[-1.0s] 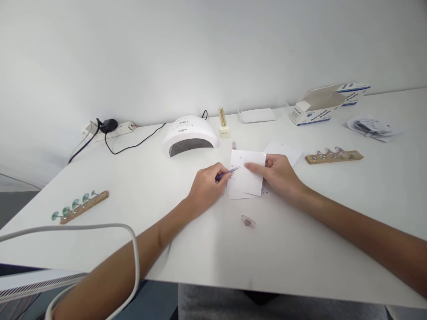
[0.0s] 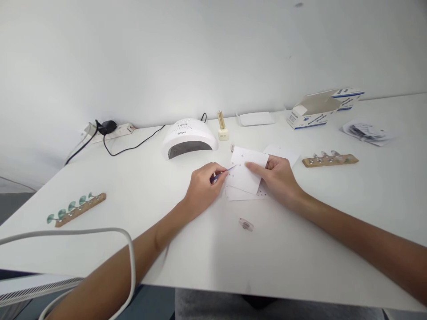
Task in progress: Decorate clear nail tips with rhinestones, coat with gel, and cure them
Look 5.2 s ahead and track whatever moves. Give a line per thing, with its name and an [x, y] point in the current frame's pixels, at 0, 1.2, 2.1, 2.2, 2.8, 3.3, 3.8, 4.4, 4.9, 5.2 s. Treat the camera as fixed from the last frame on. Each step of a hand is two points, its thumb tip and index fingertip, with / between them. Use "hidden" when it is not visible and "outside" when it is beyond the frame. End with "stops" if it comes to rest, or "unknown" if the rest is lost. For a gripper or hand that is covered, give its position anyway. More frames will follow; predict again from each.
white nail sticker sheet: [246, 171] [245, 173] [242, 174] [242, 174] [240, 174] [238, 175] [238, 176] [239, 176] [234, 178] [234, 178]
left hand: [227, 172]/[228, 176] [226, 175]/[229, 178] [226, 175]/[228, 178] [226, 176]/[228, 180] [227, 176]/[227, 181] [228, 176]/[226, 181] [228, 175]/[226, 181] [227, 173]/[227, 178] [219, 167]/[221, 171] [218, 171]/[223, 172]
right hand: [247, 162]/[248, 165] [245, 163]/[248, 169] [244, 170]/[247, 163] [244, 169]/[246, 164] [243, 170]/[239, 163] [241, 169]/[238, 163] [243, 169]/[238, 168] [244, 170]/[238, 169] [257, 188]/[249, 185] [257, 236]/[241, 219]

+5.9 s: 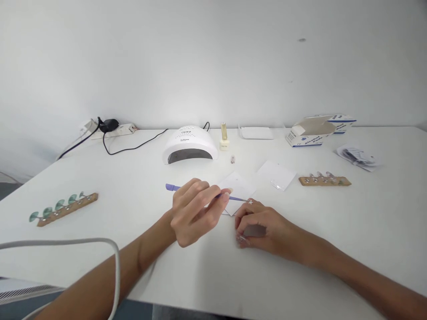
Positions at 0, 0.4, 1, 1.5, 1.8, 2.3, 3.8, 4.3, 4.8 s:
purple tweezers: [213, 195] [211, 196] [228, 197] [228, 198] [228, 199] [224, 203] [219, 187] stops
nail tip on small clear stand: [241, 239] [249, 214] [253, 194] [252, 195] [253, 195] [252, 197] [250, 205] stops
left hand: [223, 192]/[222, 205] [226, 192]/[223, 208] [235, 198]/[239, 201] [237, 200]/[240, 202] [238, 201]/[239, 203] [238, 202]/[238, 208] [226, 186]/[226, 186] [228, 188]/[228, 188] [226, 187]/[226, 185]
right hand: [238, 246]/[242, 245] [244, 221]/[247, 221] [252, 195]/[254, 192] [252, 196]/[254, 195] [253, 195]/[254, 194] [257, 192]/[252, 197] [249, 209]/[256, 216] stops

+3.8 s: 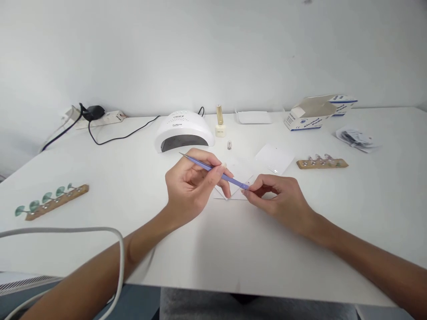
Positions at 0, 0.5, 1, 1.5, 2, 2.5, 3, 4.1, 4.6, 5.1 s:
purple tweezers: [215, 171] [215, 172] [214, 172] [214, 174] [204, 163] [202, 159] [204, 159] [203, 160] [208, 169] [213, 168]
white nail sticker sheet: [275, 159] [275, 159] [275, 159] [275, 159] [275, 159] [275, 159] [275, 159] [262, 159] [249, 168] [254, 182]
nail tip on small clear stand: [248, 189] [248, 187] [247, 187] [246, 188] [247, 185] [237, 227] [239, 236] stops
left hand: [221, 170]/[221, 170] [224, 172]/[224, 172] [221, 170]/[221, 168] [225, 172]/[223, 172] [212, 157]/[208, 159] [210, 153]/[205, 156] [213, 154]/[207, 156] [217, 157]/[221, 154] [231, 170]/[219, 177] [227, 166]/[228, 176]
right hand: [246, 193]/[253, 199] [246, 191]/[254, 199] [246, 191]/[253, 199] [245, 193]/[253, 200] [246, 185]/[249, 187] [235, 226]/[235, 226] [235, 249]/[237, 240] [263, 170]/[261, 142] [251, 184]/[260, 139] [248, 179]/[239, 174]

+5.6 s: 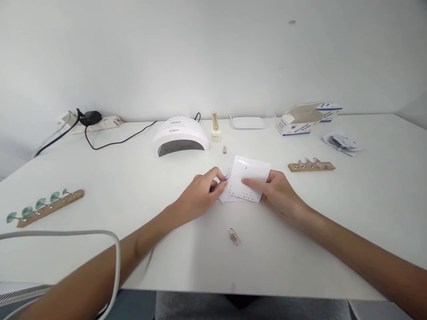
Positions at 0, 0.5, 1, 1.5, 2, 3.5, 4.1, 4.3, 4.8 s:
purple tweezers: [216, 185] [219, 190] [220, 194] [222, 196] [222, 195] [222, 194] [221, 194] [217, 193] [208, 179]
white nail sticker sheet: [248, 179] [253, 171] [256, 173] [255, 174] [255, 173] [254, 175] [255, 173] [256, 169] [249, 166]
left hand: [228, 182]/[222, 187] [229, 187]/[220, 194] [230, 191]/[221, 197] [231, 191]/[221, 199] [230, 192]/[220, 199] [231, 191]/[221, 198] [231, 191]/[222, 199] [227, 189]/[217, 196] [219, 175]/[215, 183]
right hand: [246, 177]/[242, 178] [246, 175]/[245, 173] [246, 174]/[245, 175] [246, 174]/[244, 174] [246, 174]/[244, 175] [245, 176]/[243, 176] [246, 175]/[246, 177] [251, 173]/[258, 170] [242, 242]/[229, 221]

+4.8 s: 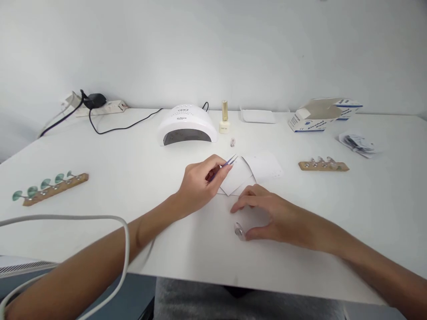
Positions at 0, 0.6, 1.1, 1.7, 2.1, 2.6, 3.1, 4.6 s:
purple tweezers: [216, 171] [221, 176] [226, 185] [226, 186] [227, 187] [226, 187] [214, 158] [209, 156]
nail tip on small clear stand: [239, 231] [249, 184] [251, 175] [250, 177] [251, 177] [252, 176] [251, 180] [250, 186]
left hand: [229, 167]/[223, 175] [232, 172]/[227, 180] [238, 182]/[232, 191] [239, 185]/[232, 193] [239, 185]/[232, 193] [238, 185]/[231, 194] [220, 144]/[218, 145] [222, 149]/[210, 151]
right hand: [247, 237]/[234, 215] [250, 184]/[251, 186] [253, 176]/[252, 177] [255, 176]/[250, 178] [258, 175]/[250, 179] [258, 173]/[252, 177] [250, 183]/[253, 184] [248, 187]/[250, 187]

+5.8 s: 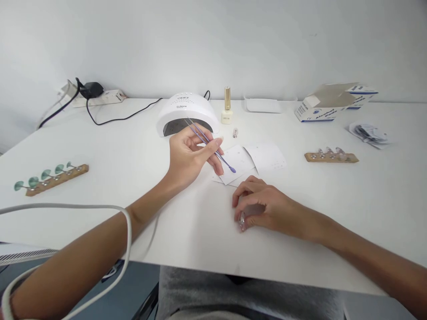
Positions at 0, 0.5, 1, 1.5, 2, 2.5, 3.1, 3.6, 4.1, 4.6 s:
purple tweezers: [211, 147] [211, 152] [214, 155] [224, 172] [226, 176] stops
left hand: [225, 140]/[214, 143] [221, 136]/[220, 125] [220, 137]/[224, 135] [233, 172]/[227, 180] [232, 175]/[222, 183] stops
right hand: [237, 229]/[240, 226] [275, 153]/[270, 146] [265, 161]/[280, 131] [263, 156]/[257, 150] [261, 157]/[254, 151] [264, 156]/[254, 148] [263, 156]/[256, 151] stops

